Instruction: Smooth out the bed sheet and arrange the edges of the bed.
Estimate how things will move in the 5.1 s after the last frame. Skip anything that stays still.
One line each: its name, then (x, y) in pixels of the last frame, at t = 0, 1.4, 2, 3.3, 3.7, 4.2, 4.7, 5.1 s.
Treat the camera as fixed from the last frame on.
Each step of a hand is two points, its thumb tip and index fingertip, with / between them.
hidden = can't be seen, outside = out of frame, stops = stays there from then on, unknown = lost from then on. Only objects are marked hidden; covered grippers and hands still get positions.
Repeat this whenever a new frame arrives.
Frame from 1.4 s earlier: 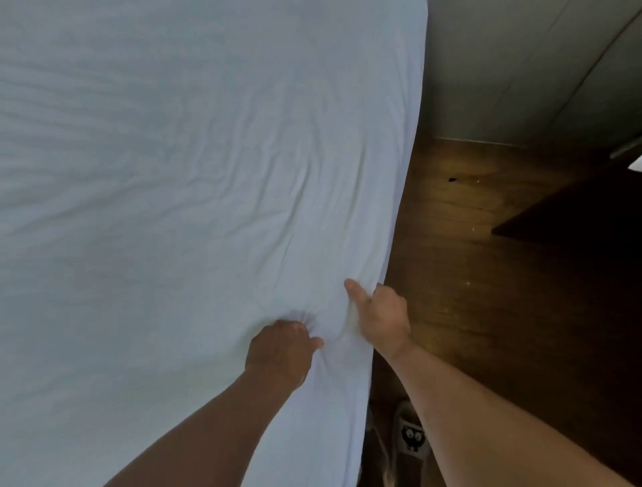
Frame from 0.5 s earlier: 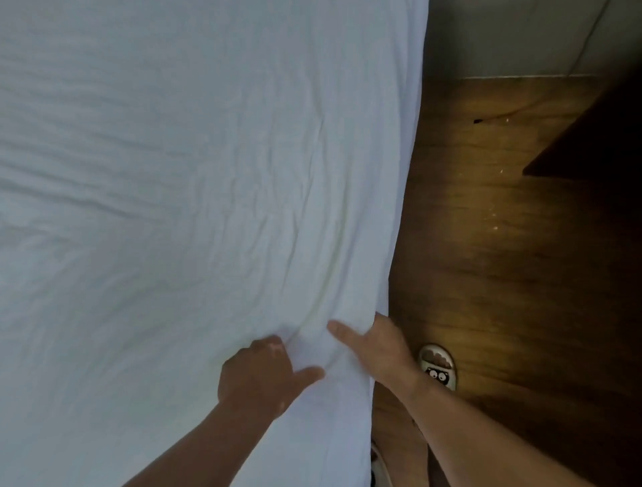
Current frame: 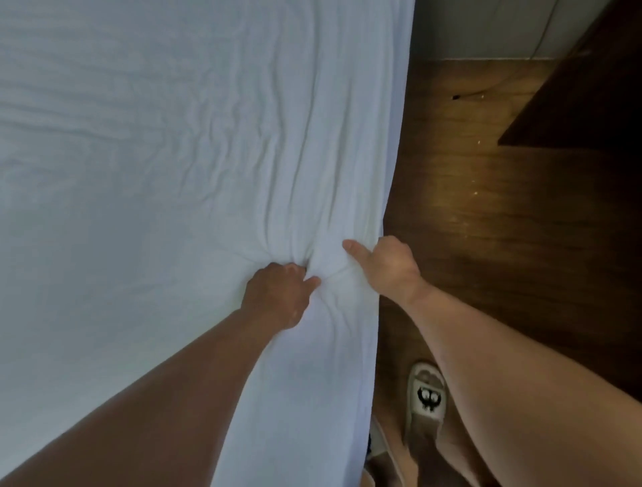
white bed sheet: (186, 201) (107, 354) (64, 457) outside outside outside outside outside
left hand: (316, 275)/(299, 279) (313, 450)/(296, 431) outside outside outside outside outside outside
right hand: (345, 236)/(366, 254) (333, 409)/(345, 431) outside outside outside outside outside outside

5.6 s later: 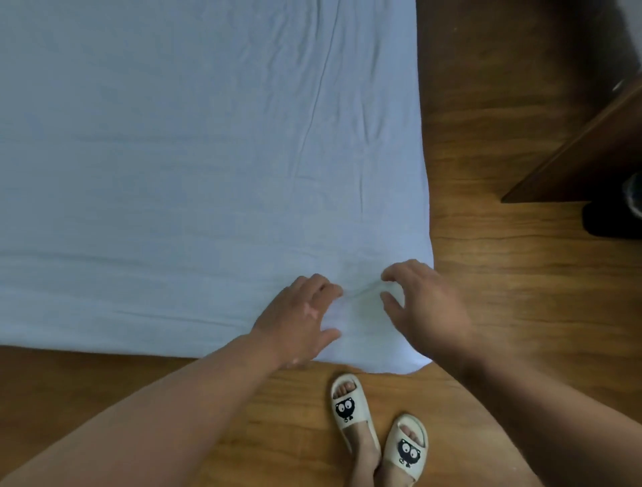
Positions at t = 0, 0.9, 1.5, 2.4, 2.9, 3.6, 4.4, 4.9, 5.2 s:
white bed sheet: (206, 156) (119, 169) (91, 175) (76, 171) (21, 171) outside outside outside outside
left hand: (339, 329)/(338, 295) (234, 338)/(242, 320) (136, 303)/(144, 309) (89, 293)/(94, 296) (1, 303)/(8, 279) outside/(4, 303) outside outside outside
right hand: (386, 292)/(386, 279) (272, 335)/(271, 327) (166, 312)/(171, 318) (99, 304)/(109, 307) (13, 307)/(31, 284) outside/(16, 316) outside outside outside

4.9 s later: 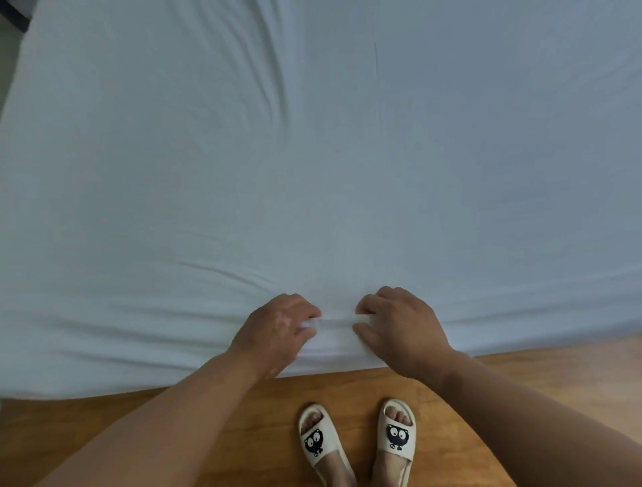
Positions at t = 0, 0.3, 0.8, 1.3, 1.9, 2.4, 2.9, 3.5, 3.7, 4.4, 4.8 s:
white bed sheet: (326, 161) (302, 170) (235, 198) (206, 181) (188, 196) (161, 187) (95, 194) (129, 169) (130, 158) (65, 179) (83, 225)
left hand: (312, 322)/(316, 313) (226, 322)/(227, 297) (229, 310)/(228, 311) (137, 336)/(144, 307) (132, 321)/(137, 325) (46, 334)/(54, 316) (44, 330)/(58, 330) outside/(29, 252) outside/(32, 250) outside/(24, 302) (23, 368)/(63, 350)
right hand: (358, 318)/(356, 310) (266, 321)/(265, 298) (254, 318)/(255, 320) (179, 340)/(182, 317) (171, 328)/(176, 332) (87, 346)/(95, 338) (83, 347)/(90, 345) outside/(7, 305) outside outside/(10, 331) (96, 392)/(104, 379)

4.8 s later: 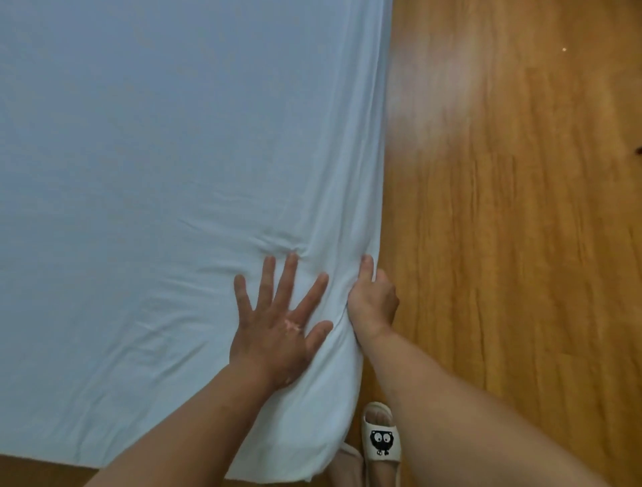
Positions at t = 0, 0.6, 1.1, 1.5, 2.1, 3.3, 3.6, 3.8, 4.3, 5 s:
white bed sheet: (186, 196) (182, 176) (68, 195) (70, 208) (36, 205) outside outside outside outside outside
left hand: (327, 320)/(319, 272) (310, 305)/(297, 255) (138, 436)/(173, 360) (97, 390)/(106, 378) (97, 410)/(112, 396) outside outside outside outside outside
right hand: (370, 254)/(357, 274) (374, 276)/(383, 250) (233, 376)/(230, 349) (180, 428)/(185, 420) (162, 448)/(175, 447) outside/(10, 418) outside outside outside outside

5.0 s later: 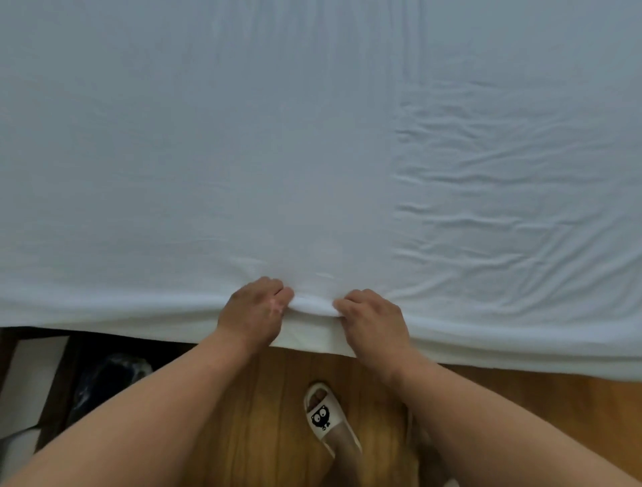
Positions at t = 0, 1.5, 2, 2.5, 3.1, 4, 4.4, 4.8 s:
white bed sheet: (331, 161) (192, 171) (121, 158) (103, 161) (86, 140) outside outside outside
left hand: (267, 306)/(279, 307) (170, 273)/(174, 280) (74, 304)/(81, 270) (50, 270)/(54, 272) outside outside outside outside
right hand: (354, 328)/(344, 325) (218, 299)/(219, 301) (118, 307)/(125, 282) (108, 282)/(108, 291) (11, 293)/(17, 276) outside outside outside

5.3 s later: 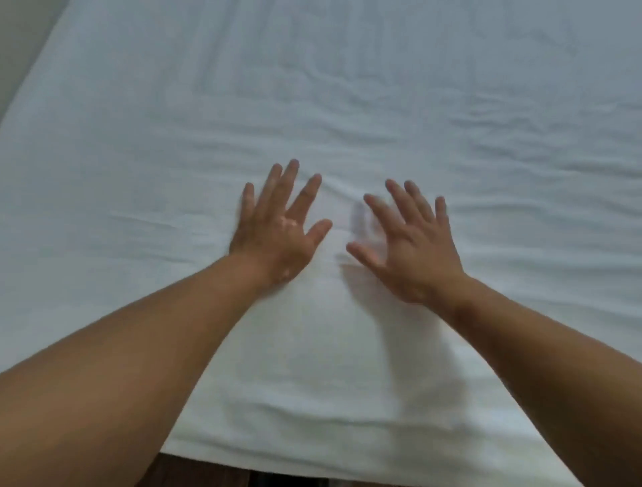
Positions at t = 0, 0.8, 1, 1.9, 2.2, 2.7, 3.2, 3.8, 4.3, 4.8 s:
white bed sheet: (361, 171) (545, 236) (608, 225) outside outside outside outside outside outside outside
left hand: (329, 221)/(316, 176) (567, 407)/(572, 346) (628, 430)/outside outside outside outside outside outside outside outside
right hand: (352, 241)/(370, 196) (605, 370)/(641, 331) outside outside outside outside outside outside outside outside

